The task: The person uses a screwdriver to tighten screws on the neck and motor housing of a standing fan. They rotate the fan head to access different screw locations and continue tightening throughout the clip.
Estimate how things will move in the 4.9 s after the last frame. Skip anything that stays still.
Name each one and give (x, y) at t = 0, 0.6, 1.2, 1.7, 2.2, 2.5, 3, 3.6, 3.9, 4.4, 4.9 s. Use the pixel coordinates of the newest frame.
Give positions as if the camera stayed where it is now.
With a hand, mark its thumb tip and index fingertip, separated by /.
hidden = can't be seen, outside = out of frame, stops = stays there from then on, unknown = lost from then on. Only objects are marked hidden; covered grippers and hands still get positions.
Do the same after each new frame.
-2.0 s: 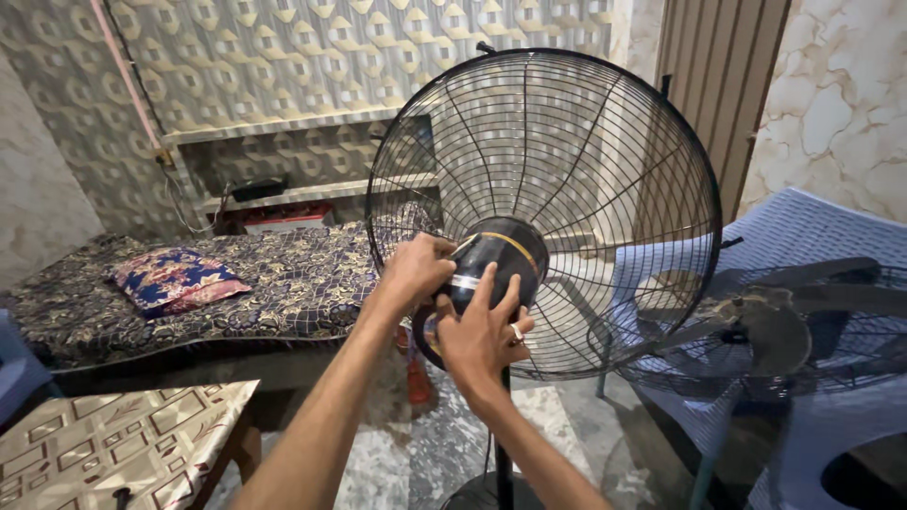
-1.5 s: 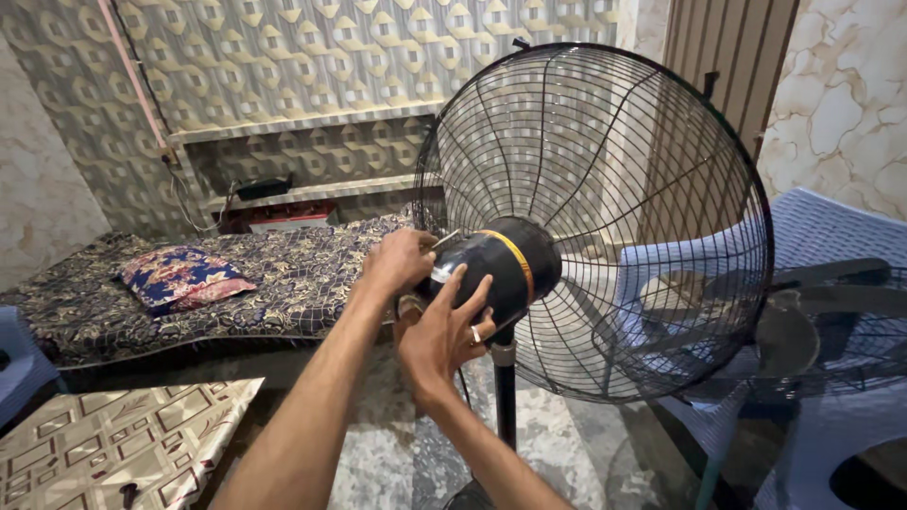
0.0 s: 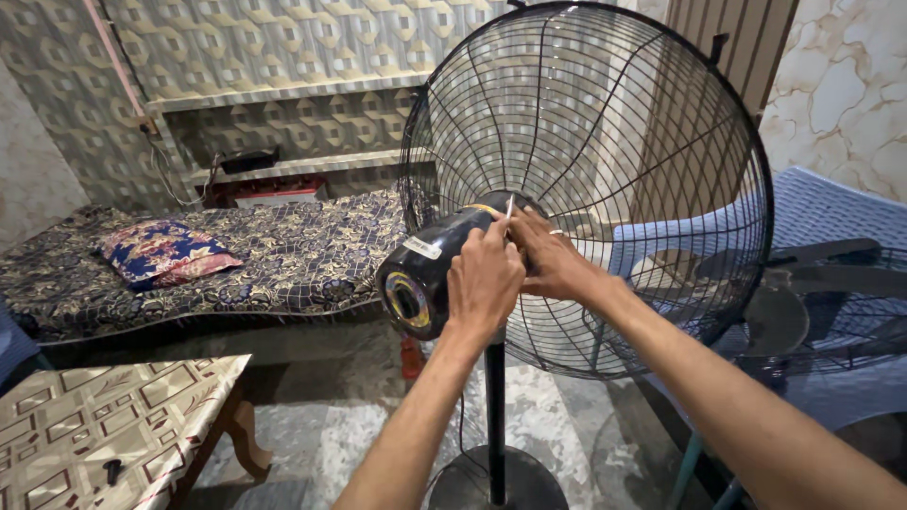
screwdriver: (507, 220) (494, 225) (475, 218) (472, 217) (475, 208) (464, 218) (467, 279) (471, 289) (471, 289) (471, 295) (468, 299)
left hand: (510, 243)/(503, 221) (492, 242)/(490, 219) (470, 233)/(472, 207) (467, 229)/(469, 202) (464, 225)/(467, 201) (460, 232)/(459, 209) (474, 287)/(464, 263) (478, 300)/(467, 277) (478, 300)/(467, 277) (478, 304)/(468, 281) (475, 305)/(465, 286)
right hand: (508, 285)/(501, 215) (490, 289)/(488, 211) (472, 286)/(475, 197) (464, 282)/(465, 191) (463, 281)/(471, 196) (466, 278)/(471, 198) (461, 272)/(453, 203) (451, 270)/(451, 203) stops

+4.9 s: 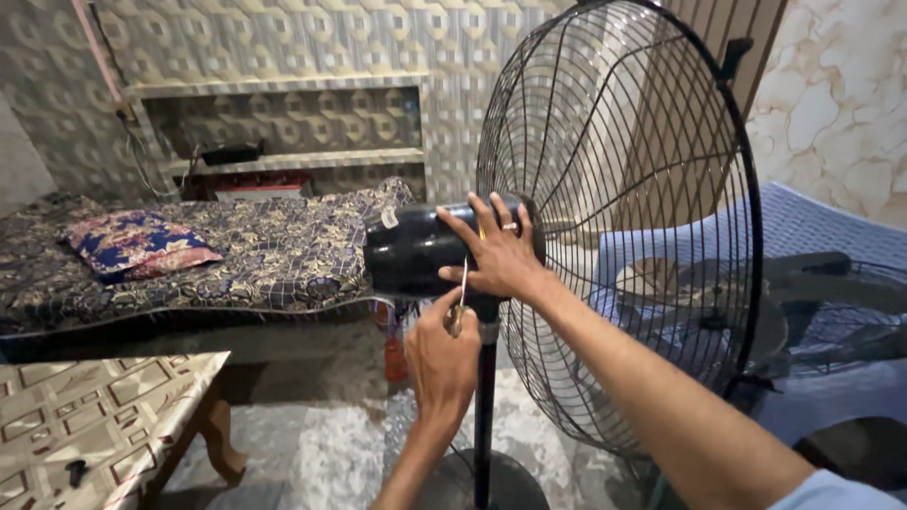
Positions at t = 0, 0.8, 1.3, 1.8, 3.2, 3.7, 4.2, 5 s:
screwdriver: (461, 302) (450, 309) (449, 317) (444, 319) (443, 325) stops
left hand: (467, 308)/(457, 288) (458, 319)/(445, 295) (457, 329)/(442, 301) (453, 331)/(436, 305) (452, 342)/(437, 316) (451, 342)/(436, 315) (453, 349)/(439, 326) (459, 337)/(446, 320)

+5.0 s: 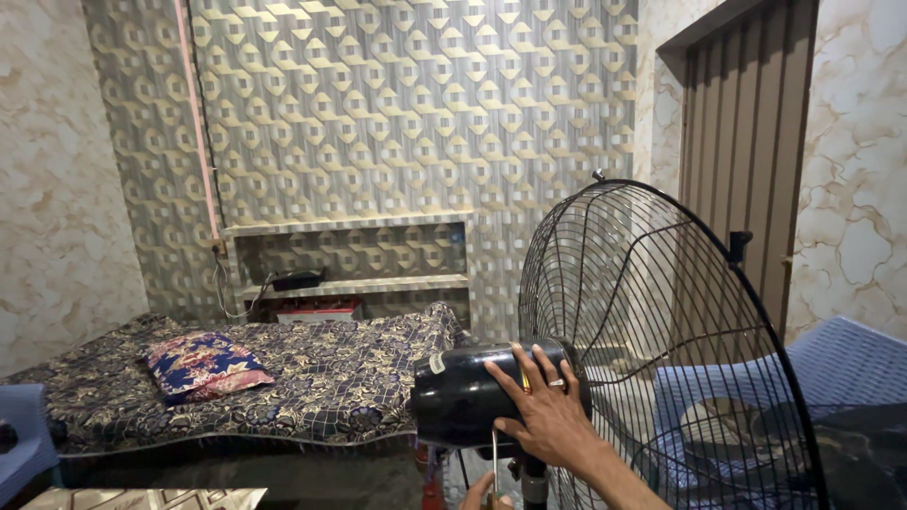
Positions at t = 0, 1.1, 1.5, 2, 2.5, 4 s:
screwdriver: (495, 477) (492, 481) (510, 492) (515, 488) stops
left hand: (508, 488)/(494, 466) (507, 493)/(493, 466) (522, 498)/(506, 474) stops
right hand: (496, 427)/(491, 365) (502, 423)/(488, 366) (513, 421)/(489, 366) (516, 419)/(488, 368) (512, 418)/(486, 367) (531, 446)/(496, 354)

